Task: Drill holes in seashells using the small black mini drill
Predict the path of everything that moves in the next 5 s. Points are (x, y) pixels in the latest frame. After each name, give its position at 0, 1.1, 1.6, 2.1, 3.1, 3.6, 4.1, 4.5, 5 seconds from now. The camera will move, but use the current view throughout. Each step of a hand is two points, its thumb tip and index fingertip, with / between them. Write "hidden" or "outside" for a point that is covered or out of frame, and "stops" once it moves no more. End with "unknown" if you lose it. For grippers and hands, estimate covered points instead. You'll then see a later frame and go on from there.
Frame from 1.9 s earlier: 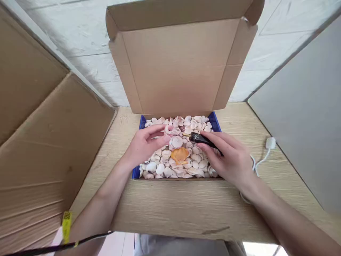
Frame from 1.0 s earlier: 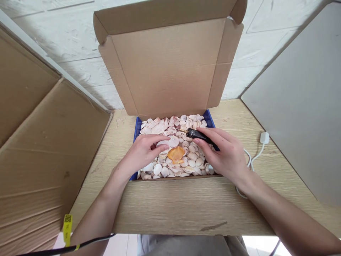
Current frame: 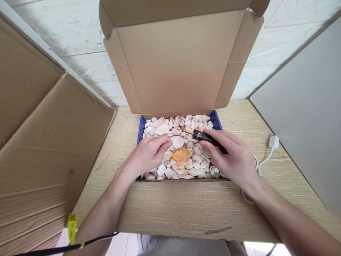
small black mini drill: (206, 138) (205, 137) (207, 138) (205, 141) (200, 145) (202, 142) (205, 139) (208, 138) (202, 141)
orange scallop shell: (181, 156) (181, 153) (172, 143) (169, 136) (165, 146) (168, 167) (170, 167) (157, 138) (164, 141)
left hand: (171, 144)/(170, 149) (183, 160)/(184, 161) (168, 134)/(164, 147) (162, 129)/(163, 139) (161, 129)/(166, 142) (165, 139)/(163, 141) (176, 168)/(176, 166) (161, 132)/(154, 135) (162, 130)/(171, 132)
right hand: (202, 143)/(201, 132) (202, 142)/(200, 130) (203, 142)/(201, 131) (202, 145)/(201, 133) (198, 150)/(195, 138) (200, 146)/(197, 136) (202, 143)/(200, 133) (206, 142)/(204, 130) (201, 146)/(199, 133)

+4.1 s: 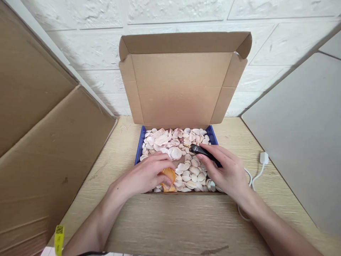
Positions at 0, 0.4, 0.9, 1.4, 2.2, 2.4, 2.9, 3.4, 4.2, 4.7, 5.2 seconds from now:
small black mini drill: (203, 151) (206, 151) (200, 153) (201, 152) (201, 153) (201, 153) (199, 154) (199, 155) (193, 160) (194, 160) (197, 156)
orange scallop shell: (169, 178) (159, 149) (165, 152) (167, 152) (168, 154) (169, 156) (170, 154) (172, 159) (172, 160) (171, 158) (164, 154)
left hand: (174, 180)/(175, 178) (163, 143)/(155, 145) (164, 142)/(172, 143) (166, 146)/(171, 142) (168, 149)/(172, 143) (172, 154)/(175, 148) (175, 160)/(174, 152) (178, 172)/(176, 154) (180, 175)/(177, 154) (177, 166)/(179, 155) (166, 145)/(169, 140)
right hand: (200, 155)/(199, 146) (203, 155)/(202, 143) (199, 158)/(198, 146) (199, 157)/(198, 145) (199, 157)/(199, 147) (201, 157)/(200, 146) (197, 159)/(196, 147) (201, 159)/(198, 150) (192, 164)/(190, 149) (194, 165)/(190, 152) (197, 161)/(194, 149)

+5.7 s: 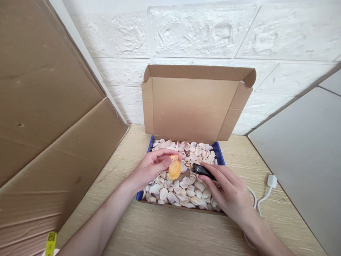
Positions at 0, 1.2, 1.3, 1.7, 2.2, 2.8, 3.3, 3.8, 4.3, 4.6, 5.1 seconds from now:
small black mini drill: (204, 171) (205, 171) (204, 171) (202, 173) (203, 172) (197, 175) (198, 174) (200, 173) (203, 171) stops
orange scallop shell: (175, 168) (176, 174) (175, 174) (176, 176) (178, 171) (180, 172) (179, 171) (178, 168) (172, 162) (173, 164) (174, 167)
left hand: (175, 158)/(180, 154) (181, 166)/(184, 163) (181, 166)/(184, 163) (182, 168)/(185, 166) (185, 182)/(187, 166) (186, 182)/(188, 167) (186, 183)/(187, 163) (185, 179)/(184, 164) (175, 158)/(180, 154) (174, 158)/(182, 155) (177, 162)/(184, 159)
right hand: (203, 176)/(202, 163) (207, 174)/(205, 164) (203, 176)/(202, 163) (203, 178)/(201, 166) (205, 176)/(203, 165) (197, 182)/(195, 167) (200, 181)/(197, 167) (201, 180)/(199, 165) (203, 176)/(201, 164) stops

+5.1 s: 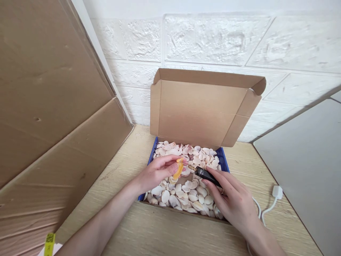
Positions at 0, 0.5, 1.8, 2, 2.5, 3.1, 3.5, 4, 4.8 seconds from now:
left hand: (182, 165)/(189, 162) (189, 178)/(189, 168) (179, 159)/(187, 158) (179, 161)/(188, 161) (180, 162)/(189, 162) (182, 165)/(189, 163) (187, 176)/(189, 166) (188, 177)/(190, 172) (188, 175)/(189, 182)

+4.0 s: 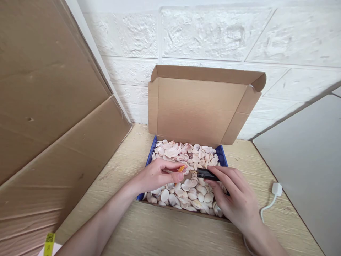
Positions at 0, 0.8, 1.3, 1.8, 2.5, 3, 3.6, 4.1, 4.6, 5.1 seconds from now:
small black mini drill: (208, 174) (207, 175) (205, 177) (206, 177) (200, 180) stops
left hand: (187, 176)/(189, 171) (187, 174)/(188, 181) (190, 182)/(185, 186) unknown
right hand: (210, 178)/(207, 167) (211, 179)/(207, 168) (207, 181)/(204, 169) (210, 180)/(206, 169) (201, 186)/(198, 172) stops

